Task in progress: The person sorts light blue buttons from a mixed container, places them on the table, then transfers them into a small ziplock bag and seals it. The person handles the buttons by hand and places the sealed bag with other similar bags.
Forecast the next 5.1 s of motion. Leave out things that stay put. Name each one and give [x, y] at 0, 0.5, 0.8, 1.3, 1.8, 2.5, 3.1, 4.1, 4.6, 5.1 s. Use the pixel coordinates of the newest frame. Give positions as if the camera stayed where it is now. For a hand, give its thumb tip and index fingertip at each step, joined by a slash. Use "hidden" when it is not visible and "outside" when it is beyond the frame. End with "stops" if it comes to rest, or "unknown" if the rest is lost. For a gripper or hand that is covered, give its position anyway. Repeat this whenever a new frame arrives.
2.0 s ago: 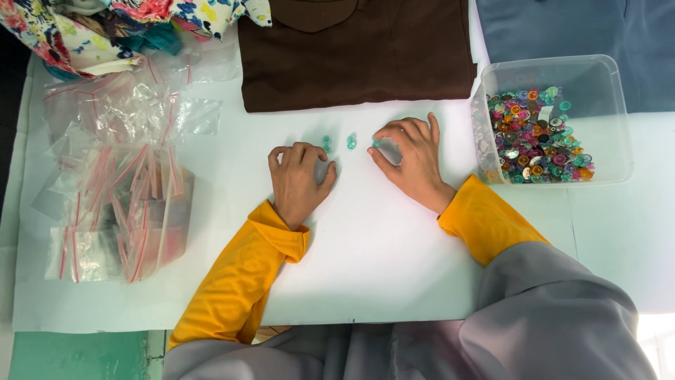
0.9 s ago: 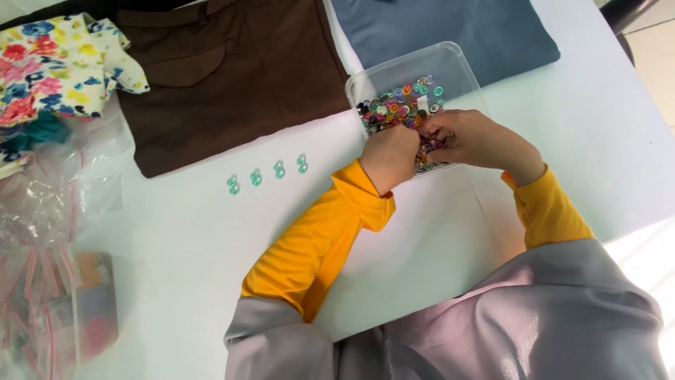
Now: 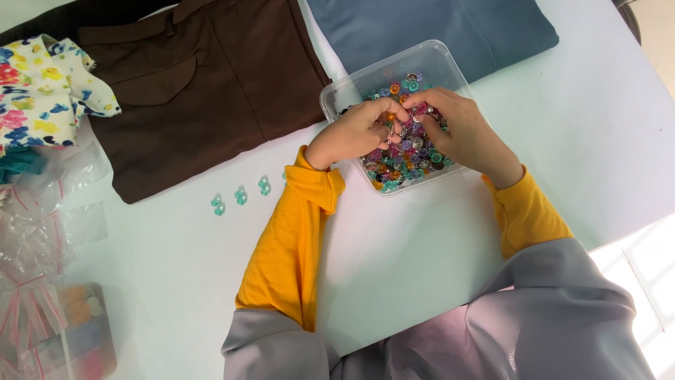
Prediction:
small clear ziplock bag: hidden hidden hidden hidden hidden hidden hidden [91, 223] [91, 223] [109, 230]
light blue button: hidden hidden hidden hidden [398, 122] [367, 143] [205, 214] stops
light blue button: hidden hidden hidden hidden hidden [417, 99] [235, 178] [214, 201] [221, 193] [221, 193]
left hand: [389, 129]/[405, 120] [401, 126]/[409, 122] [393, 115]/[405, 114] [396, 123]/[403, 121] [397, 131]/[397, 92] [373, 148]/[369, 141] [199, 222]/[192, 219] [189, 234]/[180, 226] [141, 260]/[97, 251] [154, 238]/[124, 225]
right hand: [419, 118]/[405, 105] [419, 116]/[407, 108] [427, 111]/[411, 109] [413, 115]/[408, 111] [412, 119]/[412, 99] [408, 108]/[409, 99] [221, 200]/[208, 193] [196, 213]/[177, 209] [87, 290]/[100, 258] [69, 283]/[76, 242]

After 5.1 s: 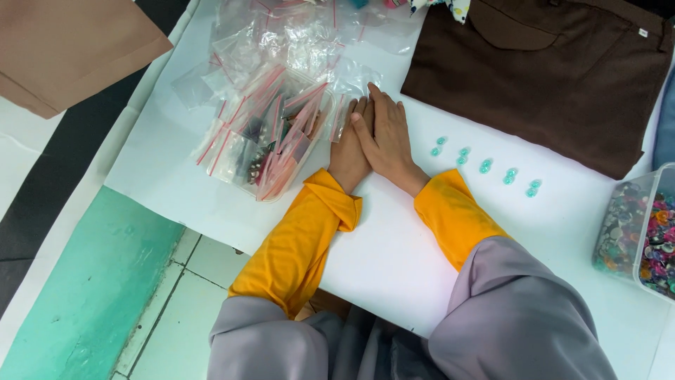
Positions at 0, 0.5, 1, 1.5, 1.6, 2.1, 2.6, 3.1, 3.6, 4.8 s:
small clear ziplock bag: [353, 93] [368, 138] [440, 178] [458, 150] [456, 144] [456, 142] [474, 179] [460, 168] [455, 160] [455, 165]
left hand: [380, 130]/[377, 102] [402, 150]/[405, 138] [423, 185]/[427, 186] [436, 140]/[442, 137] [434, 139]/[436, 135] [431, 131]/[426, 126] [495, 218]/[512, 160] [484, 189]/[486, 141] [484, 171]/[480, 119] [482, 179]/[481, 129]
right hand: [354, 113]/[369, 87] [383, 143]/[388, 120] [478, 184]/[482, 143] [483, 173]/[502, 154] [491, 169]/[513, 155] [515, 159]/[523, 152] [513, 163]/[517, 155] [502, 169]/[497, 152] [484, 167]/[493, 151] [486, 166]/[486, 163]

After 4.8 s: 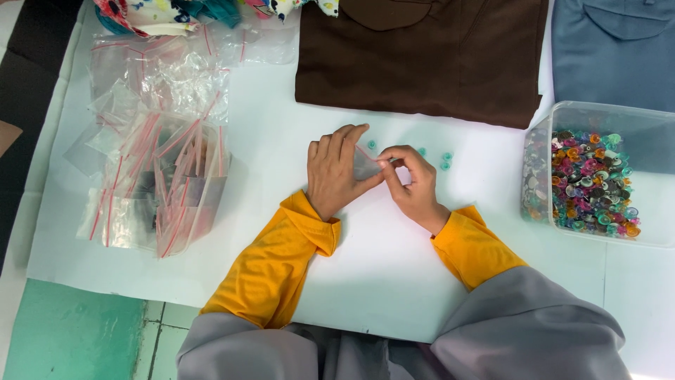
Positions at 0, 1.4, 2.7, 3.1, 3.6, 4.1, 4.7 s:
small clear ziplock bag: [366, 160] [370, 155] [348, 167] [349, 174] [349, 173] [344, 156] [328, 138]
light blue button: hidden hidden [399, 151] [378, 160] [360, 169] [345, 177] [336, 164]
left hand: [389, 170]/[366, 124] [383, 163]/[372, 130] [338, 150]/[379, 146] [351, 165]/[384, 160] [353, 159]/[383, 160] [325, 128]/[370, 132] [305, 114]/[350, 110]
right hand: [382, 159]/[381, 156] [378, 166]/[374, 155] [397, 155]/[399, 140] [377, 164]/[377, 149] [374, 167]/[373, 162] [396, 149]/[398, 137] [373, 159]/[364, 155]

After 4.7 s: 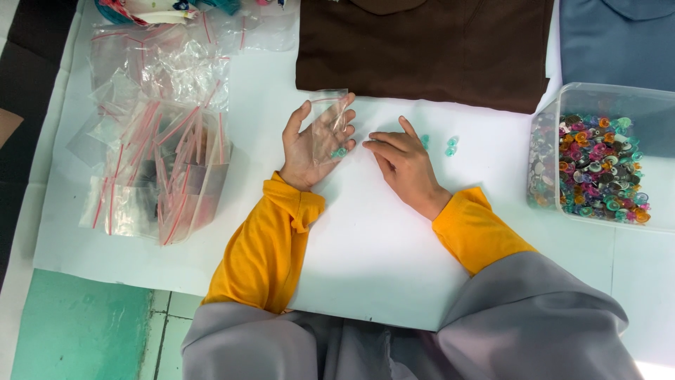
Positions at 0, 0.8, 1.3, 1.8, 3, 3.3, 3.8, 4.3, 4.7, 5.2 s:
small clear ziplock bag: [330, 127] [356, 161] [330, 121] [348, 139] [337, 128] [338, 129] [402, 181] [418, 159] [385, 126] [406, 151]
light blue button: [452, 142] [452, 142] [452, 142] [452, 142] [452, 142] [452, 142] [452, 142] [456, 138] [460, 134] [465, 128]
left hand: [307, 102]/[352, 98] [356, 140]/[386, 156] [294, 107]/[342, 90] [322, 116]/[368, 112] [305, 111]/[352, 96] [307, 110]/[354, 98] [393, 156]/[428, 171] [400, 132]/[441, 144] [353, 106]/[405, 98] [390, 128]/[432, 129]
right hand: [376, 148]/[367, 144] [390, 146]/[386, 134] [394, 149]/[383, 126] [388, 132]/[387, 121] [408, 151]/[401, 130] [410, 164]/[397, 157] [428, 159]/[428, 147] [461, 153]/[453, 137] [440, 156]/[425, 134] [460, 134]/[475, 113]

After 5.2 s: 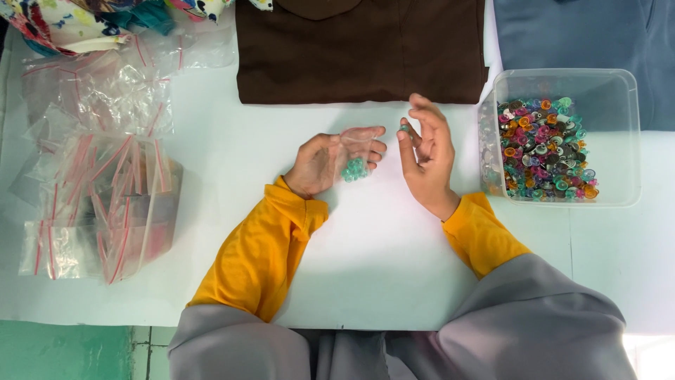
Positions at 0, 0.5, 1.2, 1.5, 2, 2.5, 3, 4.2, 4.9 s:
small clear ziplock bag: [355, 154] [366, 183] [365, 169] [346, 149] [388, 120] [399, 121] [402, 120] [403, 123] [406, 128]
light blue button: [404, 128] [383, 160] hidden hidden hidden hidden hidden hidden hidden
left hand: [335, 134]/[379, 130] [369, 173]/[400, 170] [347, 146]/[389, 151] [319, 130]/[368, 120] [368, 141]/[376, 122] [368, 143]/[371, 130] [373, 147]/[379, 136] [379, 157]/[379, 145] [377, 155]/[382, 146]
right hand: [403, 133]/[412, 112] [384, 162]/[397, 141] [399, 156]/[409, 128] [362, 161]/[366, 136] [392, 132]/[390, 133] [385, 147]/[387, 128] [389, 142]/[390, 126] [386, 144]/[388, 127] [387, 148]/[388, 133]

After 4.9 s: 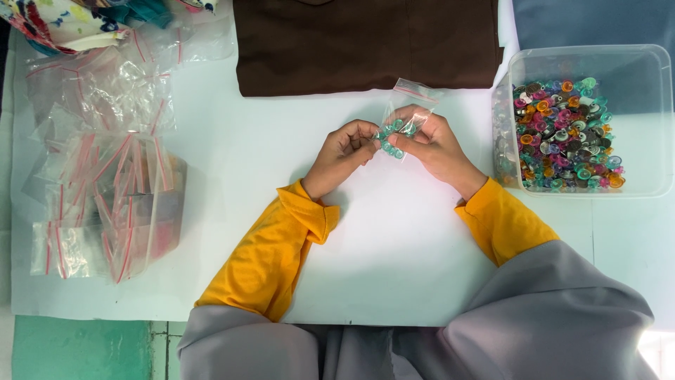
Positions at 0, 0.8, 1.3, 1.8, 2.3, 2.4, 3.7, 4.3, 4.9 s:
small clear ziplock bag: [406, 117] [402, 126] [403, 122] [405, 117] [405, 120] [402, 116] [386, 127] [381, 128] [384, 117]
right hand: [387, 139]/[388, 123] [387, 140]/[386, 125] [389, 135]/[389, 123] [387, 144]/[388, 122] [390, 141]/[390, 120] [390, 140]/[389, 118] [388, 142]/[387, 132] [398, 127]/[393, 127] [392, 131]/[391, 125]

